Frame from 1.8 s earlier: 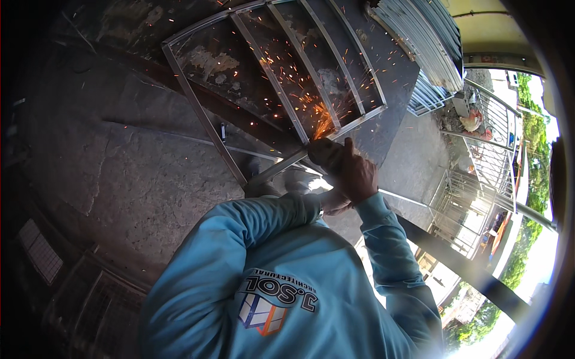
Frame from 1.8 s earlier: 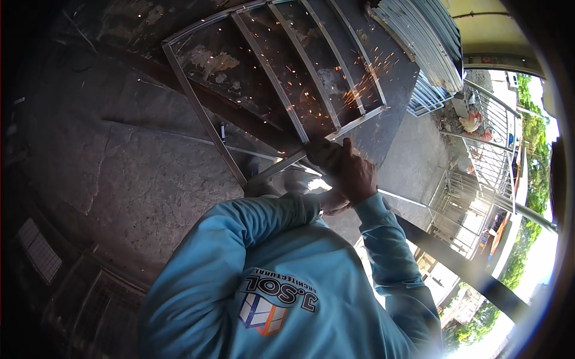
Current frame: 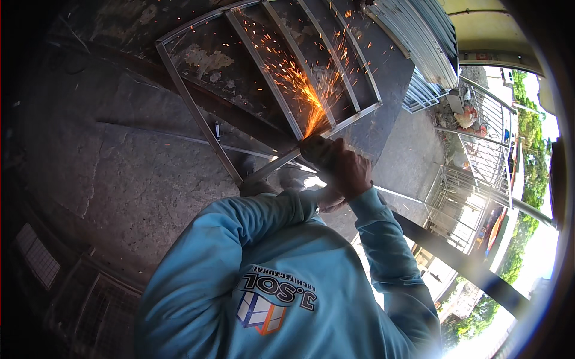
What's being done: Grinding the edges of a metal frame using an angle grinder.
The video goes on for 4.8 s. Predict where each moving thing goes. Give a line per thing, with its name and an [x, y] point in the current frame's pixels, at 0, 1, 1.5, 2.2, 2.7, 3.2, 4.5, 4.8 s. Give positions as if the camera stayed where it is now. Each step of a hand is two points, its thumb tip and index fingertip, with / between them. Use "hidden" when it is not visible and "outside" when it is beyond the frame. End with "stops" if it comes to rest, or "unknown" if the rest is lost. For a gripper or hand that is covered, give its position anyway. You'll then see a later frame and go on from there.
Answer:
right hand: [324, 166]/[339, 149] [325, 167]/[340, 150] [324, 173]/[341, 152] [327, 169]/[344, 151] [322, 176]/[343, 153] stops

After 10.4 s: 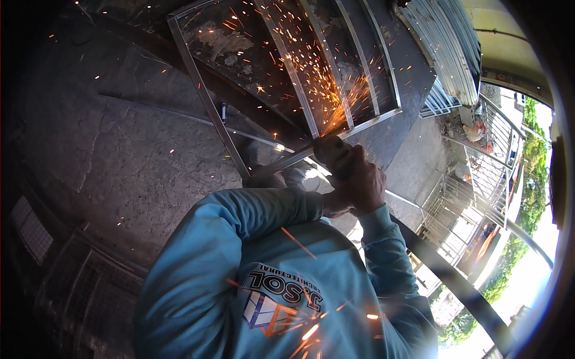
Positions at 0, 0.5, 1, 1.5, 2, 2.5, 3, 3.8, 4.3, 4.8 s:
angle grinder: [339, 159] [339, 158] [341, 163] [338, 159] [339, 160] [339, 159] [338, 160] [364, 192] [344, 172] [340, 160]
left hand: [368, 200]/[374, 197] [366, 204]/[372, 197] [369, 210]/[374, 205] [371, 197]/[378, 194] [369, 200]/[373, 200] [367, 200]/[374, 196] [362, 201]/[371, 195] [353, 235]/[358, 227] [361, 214]/[364, 197] [372, 204]/[377, 189]

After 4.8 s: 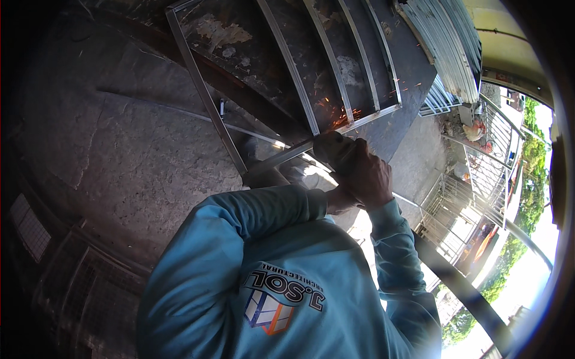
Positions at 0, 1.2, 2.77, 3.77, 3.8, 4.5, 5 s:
angle grinder: [341, 155] [342, 159] [340, 157] [342, 156] [343, 156] [375, 194] [370, 213]
left hand: [372, 201]/[377, 186] [373, 205]/[381, 196] [375, 201]/[384, 194] [370, 189]/[379, 189] [370, 191]/[379, 189] [325, 186]/[325, 175] [310, 142]/[319, 122]
right hand: [338, 172]/[358, 145] [337, 178]/[359, 151] [337, 175]/[358, 148] [336, 176]/[355, 148] [336, 176]/[357, 148] [377, 186]/[381, 180] [383, 215]/[371, 199]

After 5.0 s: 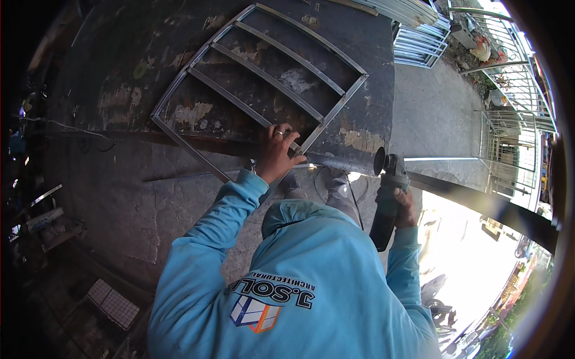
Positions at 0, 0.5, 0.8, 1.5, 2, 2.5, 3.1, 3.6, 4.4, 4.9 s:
angle grinder: [389, 193] [392, 198] [396, 197] [378, 181] [354, 165] [332, 175] [325, 172] [315, 176] [329, 174] [326, 170]
metal frame with crossbars: [244, 108] [245, 107] [244, 108] [259, 102] stops
left hand: [302, 155]/[298, 136] [268, 123]/[243, 109] [269, 118]/[239, 103] [303, 175]/[299, 164] [380, 207]/[378, 186] [374, 201]/[381, 191] [366, 198]/[373, 190] [359, 194]/[367, 182] [374, 202]/[386, 190] [372, 195]/[381, 187]
right hand: [399, 190]/[387, 179] [404, 195]/[388, 181] [405, 196]/[392, 180] [378, 181]/[375, 161] [339, 180]/[354, 143] [325, 193]/[331, 158] [322, 193]/[328, 159] [315, 193]/[316, 158] [324, 195]/[334, 168] [322, 190]/[333, 162]

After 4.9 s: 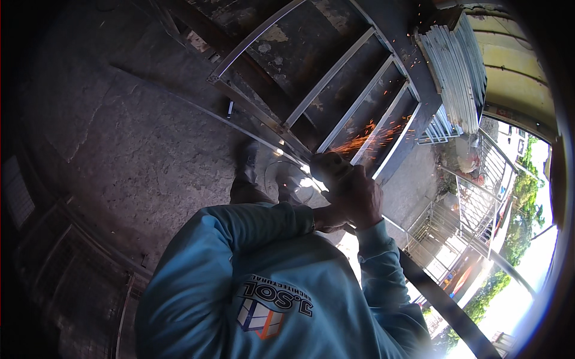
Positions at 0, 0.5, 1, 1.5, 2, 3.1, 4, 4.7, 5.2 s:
angle grinder: [338, 177] [338, 177] [341, 176] [341, 180] [338, 177] [339, 178] [336, 179] [326, 165] [367, 200]
left hand: [363, 221]/[370, 217] [365, 220]/[371, 221] [363, 220]/[370, 218] [365, 226]/[373, 225] [366, 221]/[375, 222] [365, 220]/[372, 219] [363, 222]/[369, 220] [356, 212]/[362, 212] [354, 226]/[362, 226]
right hand: [328, 193]/[355, 176] [328, 194]/[354, 174] [330, 193]/[356, 173] [332, 197]/[356, 177] [330, 194]/[354, 172] [329, 193]/[354, 171] [328, 196]/[353, 174] [321, 184]/[343, 160] [354, 209]/[375, 198]

